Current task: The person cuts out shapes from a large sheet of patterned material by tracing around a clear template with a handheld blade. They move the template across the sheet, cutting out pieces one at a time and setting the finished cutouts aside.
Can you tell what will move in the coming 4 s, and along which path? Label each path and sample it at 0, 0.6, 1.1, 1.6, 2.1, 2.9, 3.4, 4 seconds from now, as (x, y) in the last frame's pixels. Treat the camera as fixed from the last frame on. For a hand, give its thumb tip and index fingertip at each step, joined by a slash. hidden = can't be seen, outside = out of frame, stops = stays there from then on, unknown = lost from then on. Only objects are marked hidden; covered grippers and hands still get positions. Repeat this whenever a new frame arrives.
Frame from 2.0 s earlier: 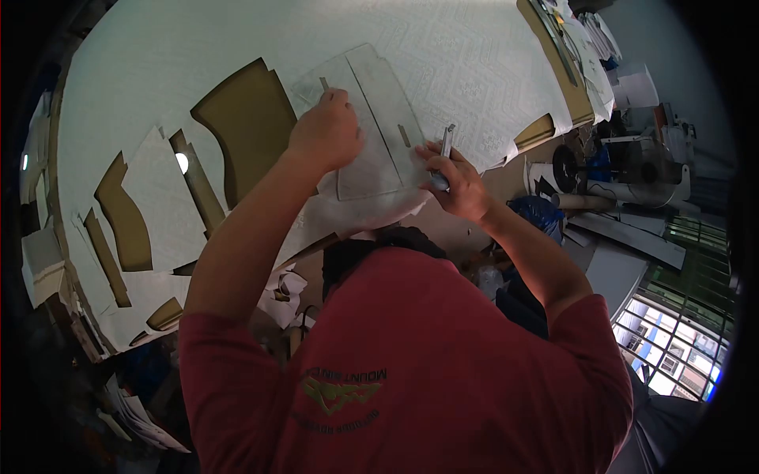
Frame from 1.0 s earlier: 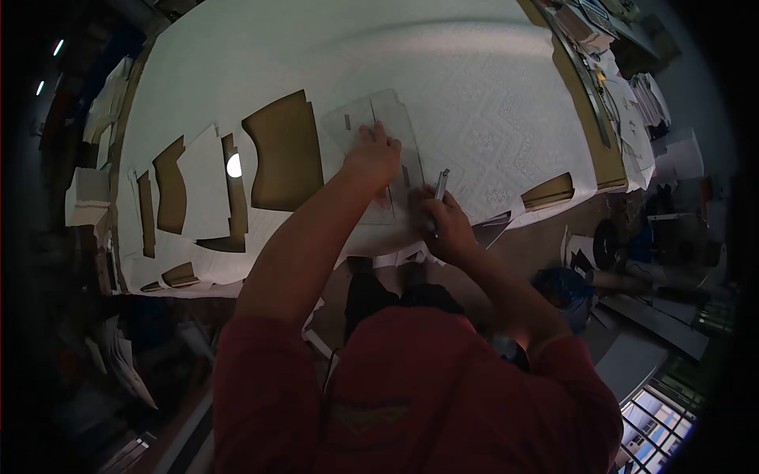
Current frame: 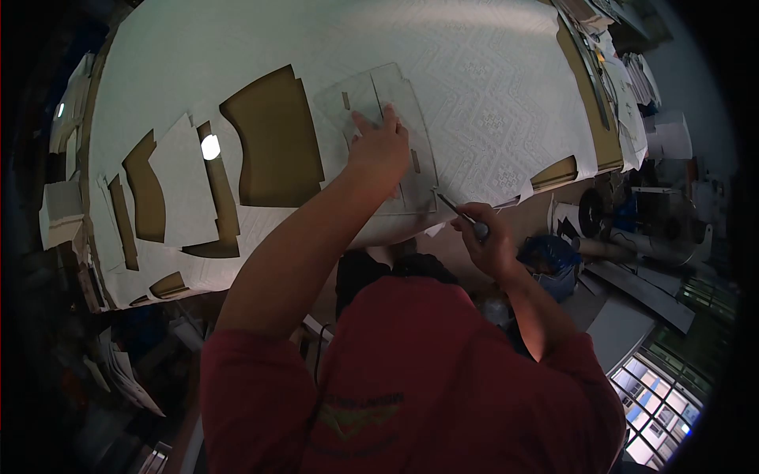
gray-handled cutting blade: (463, 216) (467, 208) (465, 210) (362, 220) (359, 224) (387, 243) (516, 256) (604, 263)
right hand: (462, 221)/(460, 209) (461, 215)/(461, 206) (460, 219)/(456, 209) (366, 230)/(364, 220) (356, 233)/(355, 227) (395, 255)/(386, 242) (405, 259)/(399, 246) (600, 267)/(598, 262)

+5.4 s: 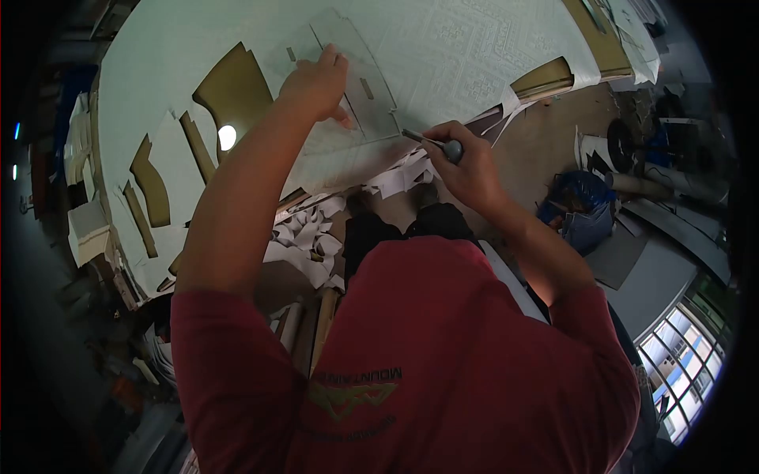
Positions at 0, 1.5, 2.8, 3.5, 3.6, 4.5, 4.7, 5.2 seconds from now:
clear plastic template: (332, 83) (352, 77) hidden (334, 82) stops
gray-handled cutting blade: (433, 143) (414, 130) (409, 137) (433, 100) (427, 96) (422, 95) (430, 103) (415, 109)
left hand: (336, 122)/(336, 62) (363, 114)/(367, 57) unknown
right hand: (427, 147)/(429, 135) (410, 130)/(417, 124) (399, 136)/(408, 131) (427, 103)/(426, 95) (425, 103)/(422, 96) (419, 104)/(415, 99) (419, 112)/(421, 102) (405, 109)/(413, 103)

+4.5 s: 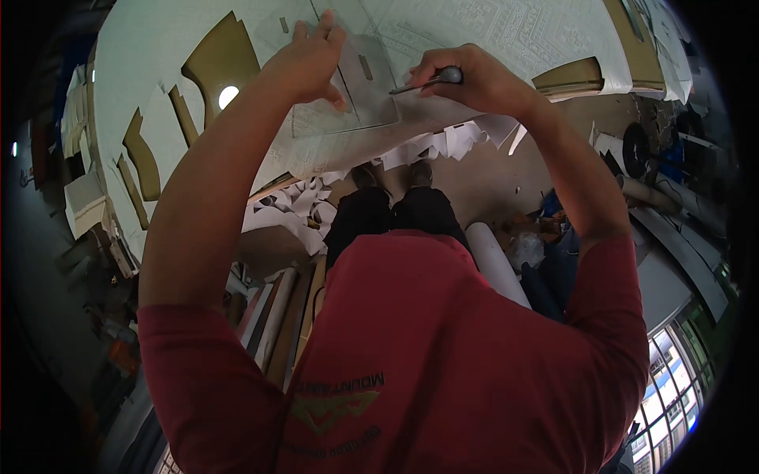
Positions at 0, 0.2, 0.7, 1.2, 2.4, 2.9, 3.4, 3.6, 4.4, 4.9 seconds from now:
clear plastic template: (332, 64) (332, 63) (332, 61) (333, 59) (325, 51) stops
gray-handled cutting blade: (428, 82) (436, 92) (418, 98) (414, 95) outside outside outside outside outside outside
left hand: (329, 101)/(337, 32) (330, 103)/(335, 30) (341, 105)/(340, 24) (343, 102)/(343, 22) (336, 103)/(339, 27) (333, 91)/(337, 27) (335, 105)/(338, 26) (337, 99)/(339, 23) (336, 106)/(336, 24) (338, 73)/(336, 28)
right hand: (423, 92)/(419, 86) (422, 101)/(425, 90) (406, 97)/(417, 90) (401, 94)/(414, 89) outside outside outside outside outside outside

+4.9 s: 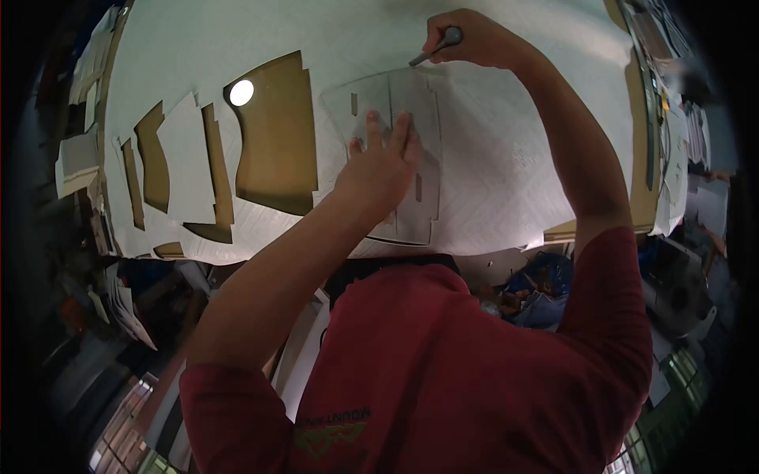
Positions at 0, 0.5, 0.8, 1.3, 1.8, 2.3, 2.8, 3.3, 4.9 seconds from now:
clear plastic template: (389, 152) (393, 151) (388, 158) (381, 156) (394, 172) (394, 199) (393, 210) (391, 210) (388, 171)
gray-handled cutting blade: (436, 47) (331, 71) (324, 75) (503, 197) (378, 299) (351, 286) (331, 260) (328, 254) (345, 161)
left hand: (392, 180)/(405, 133) (379, 200)/(407, 132) (379, 210)/(408, 134) (388, 212)/(415, 140) (367, 186)/(415, 137) (364, 182)/(422, 143) (355, 185)/(407, 142) (364, 196)/(421, 149) (365, 137)/(368, 107)
right hand: (433, 55)/(429, 51) (331, 83)/(323, 77) (315, 82)/(312, 78) (495, 191)/(504, 185) (371, 297)/(381, 292) (340, 282)/(350, 279) (324, 255)/(334, 251) (321, 246)/(329, 247) (339, 161)/(347, 152)

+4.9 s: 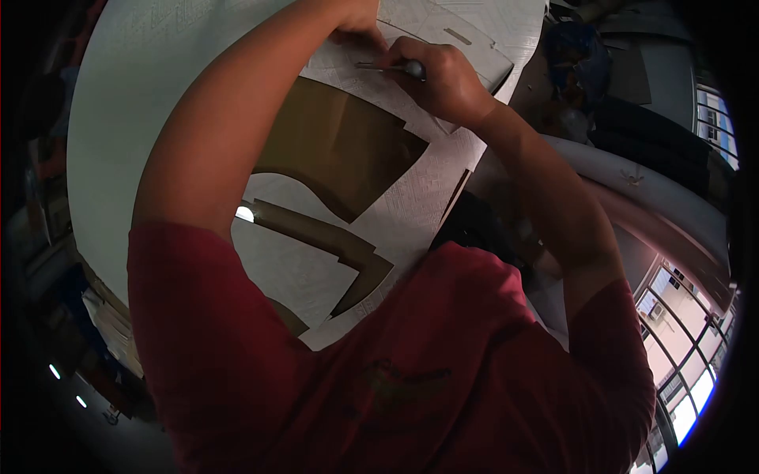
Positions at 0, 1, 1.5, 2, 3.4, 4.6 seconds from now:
clear plastic template: (427, 41) (427, 56) (448, 51) (448, 51) (416, 32) outside
gray-handled cutting blade: (394, 68) (513, 197) (572, 170) (560, 115) outside outside
white cutout piece: hidden hidden hidden hidden (407, 61) (416, 38)
left hand: (376, 53)/(348, 36) (371, 55)/(351, 36) (532, 192)/(529, 185) (531, 173)/(522, 153) (411, 52)/(379, 69) (456, 63)/(408, 66)
right hand: (389, 74)/(386, 60) (503, 221)/(503, 213) (563, 177)/(569, 170) (554, 135)/(551, 124) (443, 20)/(422, 1) outside

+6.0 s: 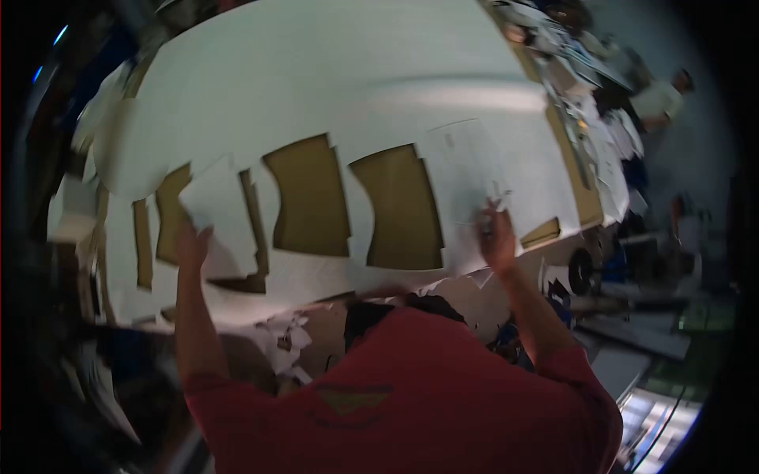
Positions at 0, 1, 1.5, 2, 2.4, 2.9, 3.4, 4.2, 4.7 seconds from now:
clear plastic template: (465, 172) (465, 172) (465, 172) (465, 172) (465, 172) (465, 172) (465, 172) (459, 186) (460, 189)
gray-handled cutting blade: (493, 211) (459, 219) (459, 220) (564, 220) (586, 197) (577, 207) (590, 207) (516, 213) (517, 210)
large white patterned sheet: (332, 107) (332, 107) (332, 107) (332, 107) (443, 108) (433, 160) (432, 158) (398, 125) (398, 125)
white cutout piece: (221, 213) (123, 229) hidden hidden hidden hidden hidden hidden hidden
white cutout piece: (225, 225) (120, 233) hidden hidden hidden hidden hidden hidden hidden
left hand: (209, 230)/(196, 237) (118, 240)/(107, 233) (298, 222)/(297, 200) (449, 265)/(439, 242) (442, 253)/(421, 241) (436, 260)/(420, 254) (436, 250)/(425, 239) (451, 204)/(448, 170) (453, 204)/(453, 167)
right hand: (480, 225)/(485, 211) (441, 232)/(446, 220) (439, 233)/(447, 220) (547, 224)/(556, 219) (567, 201)/(582, 195) (566, 212)/(570, 206) (575, 211)/(580, 205) (496, 237)/(508, 214) (495, 235)/(509, 212)

